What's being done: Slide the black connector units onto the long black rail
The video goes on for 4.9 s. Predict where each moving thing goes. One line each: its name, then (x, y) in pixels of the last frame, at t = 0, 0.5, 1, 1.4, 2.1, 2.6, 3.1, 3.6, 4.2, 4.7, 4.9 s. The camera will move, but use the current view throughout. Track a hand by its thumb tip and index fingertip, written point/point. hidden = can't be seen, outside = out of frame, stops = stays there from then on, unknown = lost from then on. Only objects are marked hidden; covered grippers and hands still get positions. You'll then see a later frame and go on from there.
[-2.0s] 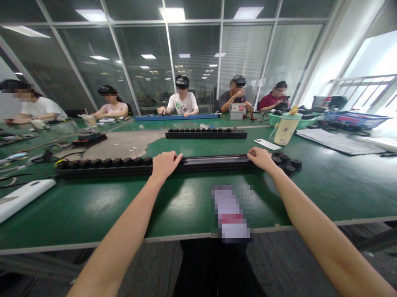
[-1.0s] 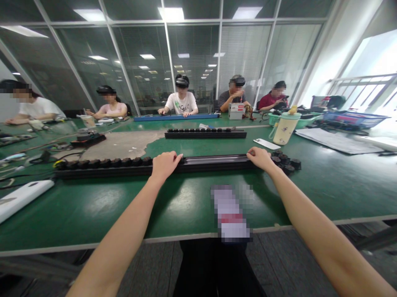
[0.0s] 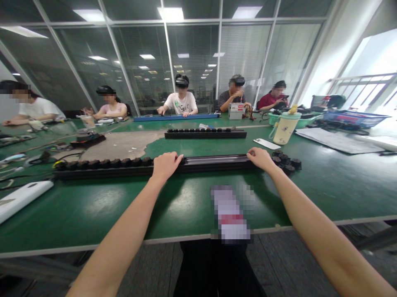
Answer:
left hand: (182, 156)/(176, 161) (182, 156)/(177, 161) (184, 157)/(179, 161) (184, 157)/(180, 162) (184, 156)/(180, 163) (184, 156)/(180, 162) (186, 156)/(181, 163) (187, 157)/(184, 163) stops

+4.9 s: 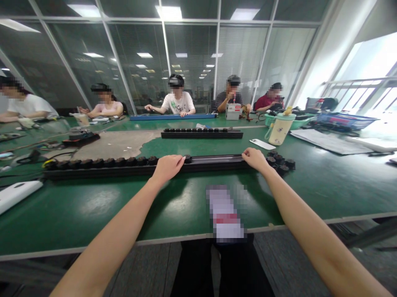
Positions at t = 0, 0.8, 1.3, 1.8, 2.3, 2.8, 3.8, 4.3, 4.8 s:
left hand: (184, 158)/(180, 165) (185, 158)/(181, 165) (186, 159)/(182, 166) (186, 160)/(183, 164) (186, 160)/(183, 165) (187, 160)/(185, 165) (188, 162)/(188, 162) stops

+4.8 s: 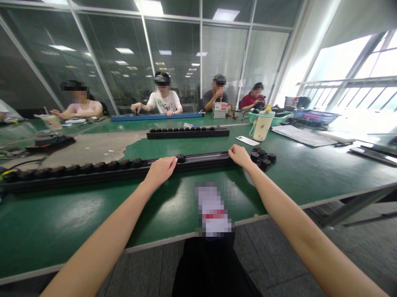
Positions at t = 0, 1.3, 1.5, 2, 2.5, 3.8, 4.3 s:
black connector unit: (181, 158) (183, 158) (183, 158) (187, 158) stops
left hand: (176, 160)/(176, 162) (178, 162)/(179, 159) (178, 162)/(179, 160) (182, 163)/(183, 158) (184, 163)/(185, 159) stops

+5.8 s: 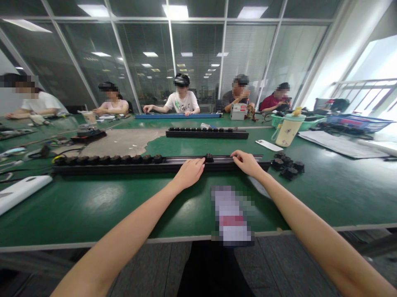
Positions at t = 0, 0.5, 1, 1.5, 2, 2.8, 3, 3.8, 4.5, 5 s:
left hand: (204, 165)/(206, 159) (205, 166)/(207, 160) (206, 168)/(208, 161) (206, 167)/(208, 161) (205, 167)/(208, 160) (200, 159)/(199, 155) (192, 155)/(187, 154) (184, 160)/(171, 160) (183, 158)/(166, 156) (182, 158)/(167, 157)
right hand: (235, 158)/(232, 158) (235, 158)/(232, 159) (233, 158)/(231, 161) (223, 163)/(217, 161) (220, 164)/(215, 162) (220, 163)/(214, 161) (220, 164)/(214, 161) (225, 163)/(214, 162) (221, 164)/(216, 162) (221, 164)/(216, 162)

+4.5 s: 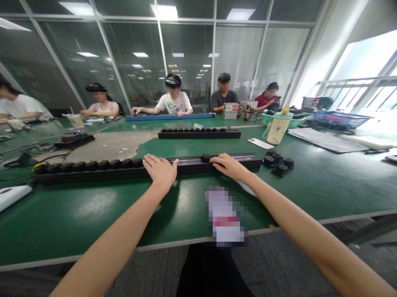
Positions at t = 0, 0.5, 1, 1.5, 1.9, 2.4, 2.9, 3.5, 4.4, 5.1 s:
black connector unit: (205, 158) (206, 157) (207, 157) (209, 157) (210, 157) (211, 157) (211, 157) (211, 157) (214, 157) (216, 158)
right hand: (214, 165)/(209, 163) (214, 164)/(209, 163) (215, 164)/(211, 163) (218, 162)/(212, 163) (220, 162)/(214, 163) (220, 162)/(214, 163) (220, 162)/(214, 164) (220, 162)/(216, 164) (222, 162)/(219, 164) (223, 163)/(220, 166)

